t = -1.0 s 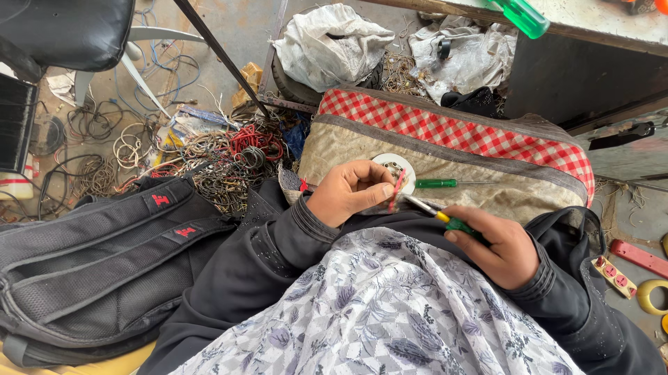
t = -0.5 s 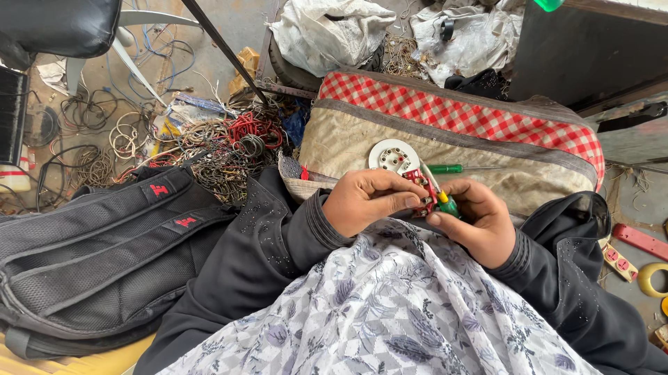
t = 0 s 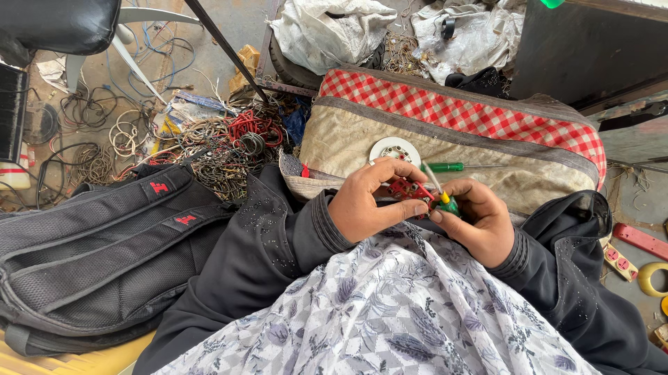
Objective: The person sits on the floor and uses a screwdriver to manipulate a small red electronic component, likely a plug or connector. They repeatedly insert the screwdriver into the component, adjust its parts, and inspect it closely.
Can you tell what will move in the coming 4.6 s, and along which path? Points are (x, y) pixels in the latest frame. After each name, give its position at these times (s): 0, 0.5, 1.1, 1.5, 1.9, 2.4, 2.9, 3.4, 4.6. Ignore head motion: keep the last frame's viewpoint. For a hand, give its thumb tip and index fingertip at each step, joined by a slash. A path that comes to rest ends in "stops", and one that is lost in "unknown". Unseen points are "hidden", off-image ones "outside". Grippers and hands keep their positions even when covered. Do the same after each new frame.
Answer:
small red electrical component: (413, 192) (415, 197) (429, 214) (437, 188) (437, 197) (437, 183) (433, 196) (429, 196) (437, 183)
green-handled screwdriver with yellow collar: (444, 196) (447, 206) (446, 211) (443, 209) (439, 224) (450, 208) (462, 203) (456, 194) (478, 168)
left hand: (423, 209)/(422, 178) (420, 216)/(419, 193) (422, 225)/(428, 189) (427, 222)/(440, 171) (429, 229)/(447, 176) (429, 211)/(443, 167) (418, 192)/(439, 183) (420, 191)/(436, 191) (393, 162)/(403, 135)
right hand: (438, 218)/(438, 197) (436, 223)/(442, 203) (442, 228)/(439, 213) (436, 222)/(444, 199) (438, 231)/(440, 211) (439, 218)/(450, 196) (445, 207)/(454, 199) (442, 210)/(445, 202) (459, 184)/(459, 175)

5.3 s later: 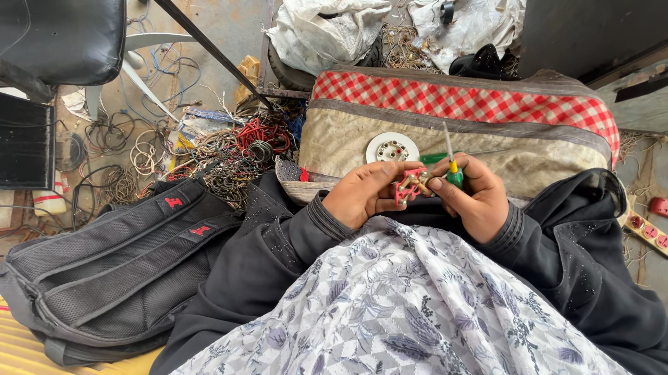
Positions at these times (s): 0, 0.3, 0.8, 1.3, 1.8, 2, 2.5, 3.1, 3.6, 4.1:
small red electrical component: (412, 185) (410, 181) (359, 148) (358, 160) (361, 163) (360, 164) (359, 158) (383, 154) (397, 156) (415, 185)
green-handled screwdriver with yellow collar: (453, 166) (443, 167) (412, 192) (412, 194) (410, 197) (413, 196) (412, 194) (424, 193) (437, 193) (448, 185)
left hand: (391, 163)/(420, 167) (406, 191)/(418, 173) (365, 153)/(363, 142) (372, 162)/(364, 154) (373, 168)/(376, 152) (376, 169)/(378, 153) (363, 154)/(369, 144) (389, 155)/(395, 149) (403, 159)/(409, 154) (419, 200)/(430, 185)
right hand: (438, 184)/(437, 178) (432, 187)/(428, 174) (416, 211)/(400, 187) (415, 212)/(399, 190) (412, 216)/(396, 192) (414, 216)/(409, 184) (409, 214)/(408, 194) (420, 215)/(419, 193) (429, 212)/(431, 194) (431, 204)/(436, 189)

